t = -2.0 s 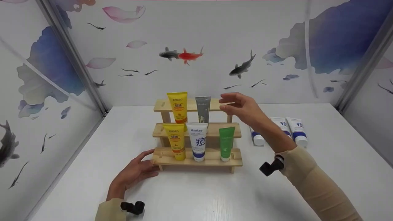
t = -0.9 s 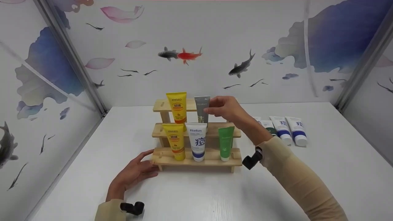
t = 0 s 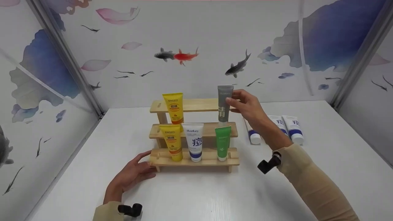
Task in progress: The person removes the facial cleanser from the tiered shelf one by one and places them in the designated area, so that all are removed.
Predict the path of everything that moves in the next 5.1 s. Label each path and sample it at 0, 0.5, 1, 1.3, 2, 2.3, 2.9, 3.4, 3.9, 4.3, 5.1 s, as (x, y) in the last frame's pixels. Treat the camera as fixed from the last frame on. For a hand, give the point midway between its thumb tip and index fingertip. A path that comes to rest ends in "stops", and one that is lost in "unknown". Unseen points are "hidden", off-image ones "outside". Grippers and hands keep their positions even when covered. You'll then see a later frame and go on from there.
gray cleanser tube: (224, 104) (249, 105) (278, 107) (295, 108) (314, 116) (314, 121) (310, 132) (308, 133) (307, 133) (308, 132) hidden
right hand: (229, 98) (254, 96) (284, 98) (300, 101) (319, 108) (316, 113) (313, 123) (316, 129) (312, 132) (313, 127) (269, 90)

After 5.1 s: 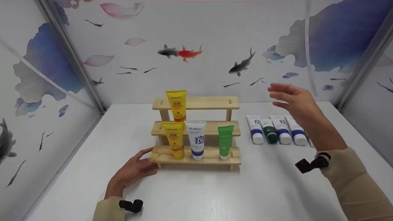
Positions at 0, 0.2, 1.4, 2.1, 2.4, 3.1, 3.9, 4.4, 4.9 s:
yellow cleanser tube: (178, 107) (178, 107) (178, 107) (178, 107) (178, 107) (195, 98) (246, 100) (260, 123) (264, 136)
right hand: (273, 89) (253, 90) (188, 102) (183, 103) (184, 102) (201, 90) (251, 89) (265, 110) (269, 122)

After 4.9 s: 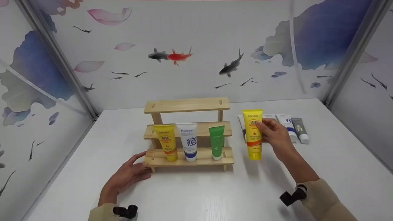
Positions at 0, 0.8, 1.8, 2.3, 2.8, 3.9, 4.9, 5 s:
yellow cleanser tube: (254, 134) (254, 148) (254, 159) stops
light green cleanser tube: (217, 142) (217, 142) (217, 142) (217, 142) (217, 142) (217, 143) (240, 138) (245, 138)
right hand: (259, 121) (257, 132) (258, 145) (259, 146) (258, 139) (223, 138) (243, 135) (248, 134)

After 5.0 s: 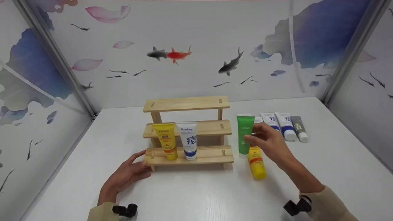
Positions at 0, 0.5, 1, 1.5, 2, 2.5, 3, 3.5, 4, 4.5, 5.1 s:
light green cleanser tube: (245, 136) (263, 136) (271, 143) (272, 155) (270, 157) (271, 157) (270, 156) stops
right hand: (248, 132) (267, 126) (274, 131) (273, 143) (272, 147) (273, 148) (271, 147) (271, 139) (243, 132) (216, 131) (200, 132)

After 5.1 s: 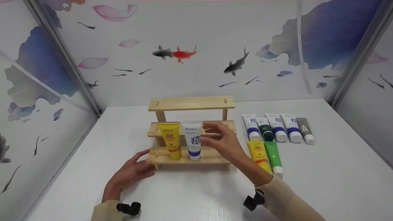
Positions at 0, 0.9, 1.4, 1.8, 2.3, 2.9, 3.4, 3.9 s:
white and blue cleanser tube: (193, 141) (194, 141) (212, 140) (240, 138) (274, 137) (289, 141) (291, 152) (292, 160)
right hand: (204, 132) (200, 136) (219, 133) (246, 129) (278, 126) (293, 129) (294, 140) (295, 148)

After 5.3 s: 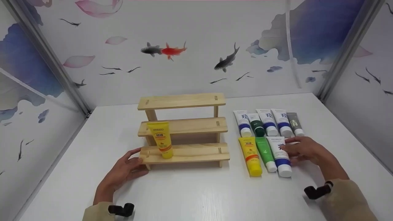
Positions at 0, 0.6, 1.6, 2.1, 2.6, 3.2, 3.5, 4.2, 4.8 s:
yellow cleanser tube: (163, 140) (163, 140) (163, 140) (163, 140) (163, 140) (163, 140) (163, 140) (169, 141) (190, 139)
right hand: (284, 145) (285, 145) (243, 130) (206, 128) (185, 128) (169, 132) (167, 134) (171, 134) (194, 131)

